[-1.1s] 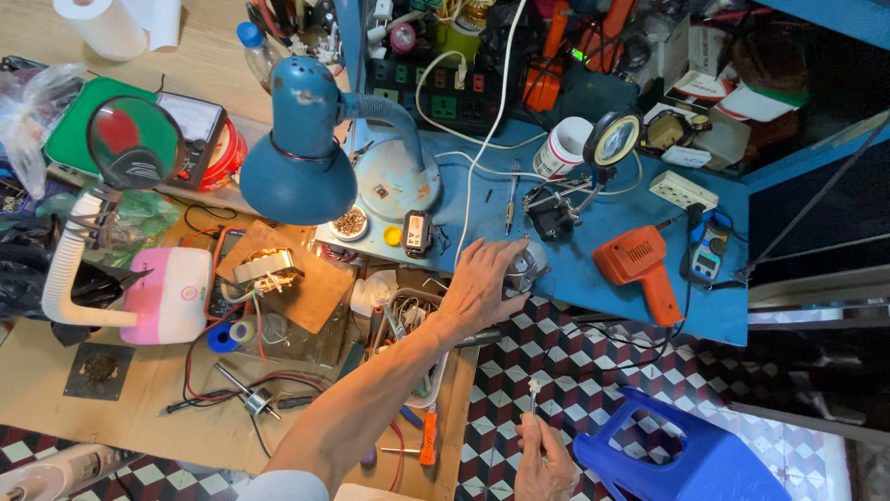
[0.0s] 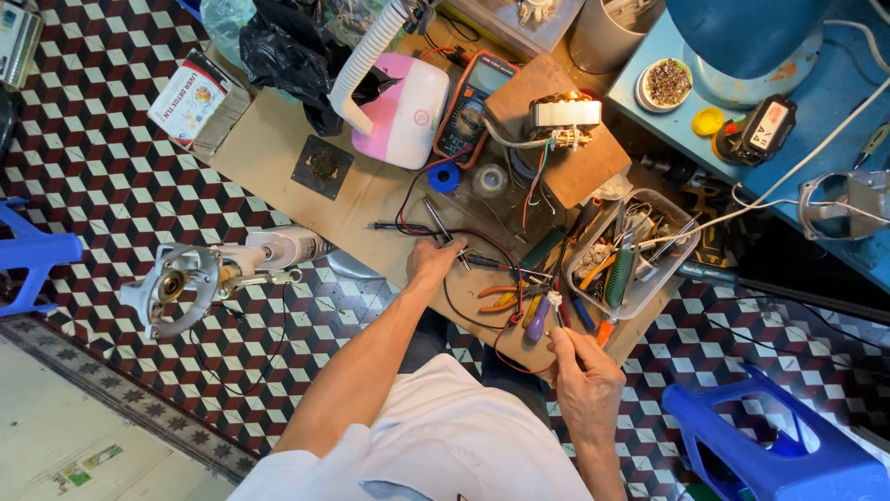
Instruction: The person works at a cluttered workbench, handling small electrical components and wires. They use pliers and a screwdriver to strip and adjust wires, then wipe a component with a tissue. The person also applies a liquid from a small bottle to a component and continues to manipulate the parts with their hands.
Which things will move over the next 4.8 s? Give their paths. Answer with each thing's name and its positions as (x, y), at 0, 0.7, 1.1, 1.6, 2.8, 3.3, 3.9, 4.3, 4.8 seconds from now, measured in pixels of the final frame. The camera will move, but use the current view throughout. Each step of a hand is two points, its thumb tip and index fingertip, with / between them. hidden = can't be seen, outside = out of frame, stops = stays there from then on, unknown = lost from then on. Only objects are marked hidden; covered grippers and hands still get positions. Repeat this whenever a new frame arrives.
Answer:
metal motor rotor with shaft: (452, 246) (473, 258) (548, 222) (573, 192) (569, 204) (571, 208) (586, 227) (575, 210) (553, 224)
metal tweezers: (560, 320) (570, 306) (601, 254) (601, 223) (600, 228) (605, 236) (616, 243) (640, 246) (613, 242)
small white tissue wad: (553, 298) (564, 285) (595, 228) (597, 198) (595, 202) (597, 211) (608, 220) (635, 222) (598, 243)
left hand: (465, 240)/(443, 258) (469, 260)/(471, 259) (542, 231)/(528, 206) (565, 207)/(549, 178) (552, 196)/(563, 201) (535, 186)/(564, 217) (561, 207)/(580, 226) (565, 211)/(565, 190) (562, 243)/(556, 205)
right hand: (558, 337)/(552, 337) (570, 324)/(562, 324) (599, 273)/(595, 264) (602, 242)/(606, 237) (597, 246)/(601, 241) (601, 256)/(596, 248) (614, 255)/(607, 249) (638, 264)/(628, 262) (622, 250)/(603, 277)

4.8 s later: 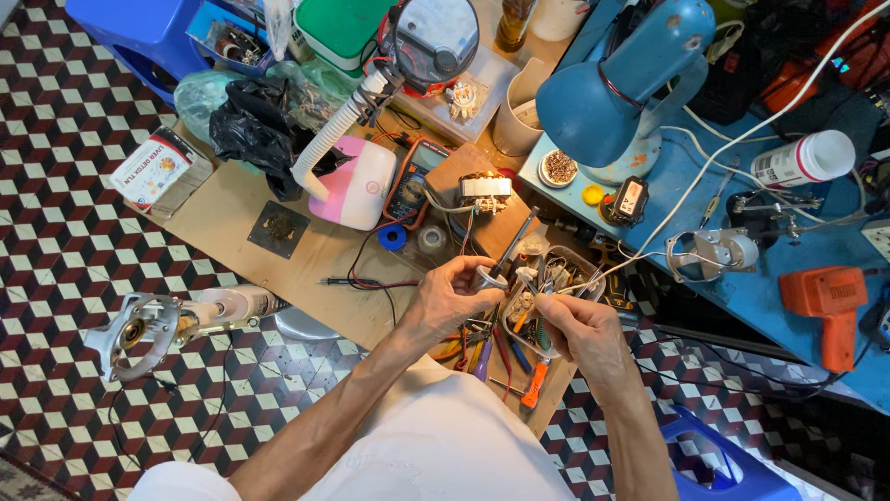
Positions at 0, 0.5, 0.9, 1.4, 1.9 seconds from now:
metal motor rotor with shaft: (488, 280) (491, 291) (489, 303) (483, 307) (442, 319)
metal tweezers: (538, 294) (517, 293) (514, 298) (518, 305) (557, 323)
small white tissue wad: (527, 295) (508, 276) (504, 277) (498, 278) (452, 290)
left hand: (499, 296)/(494, 265) (502, 311)/(501, 268) (491, 289)/(501, 282) (487, 281)/(494, 285) (443, 297)/(448, 296)
right hand: (545, 300)/(534, 323) (529, 295)/(519, 317) (526, 297)/(512, 321) (530, 309)/(511, 333) (548, 337)/(550, 327)

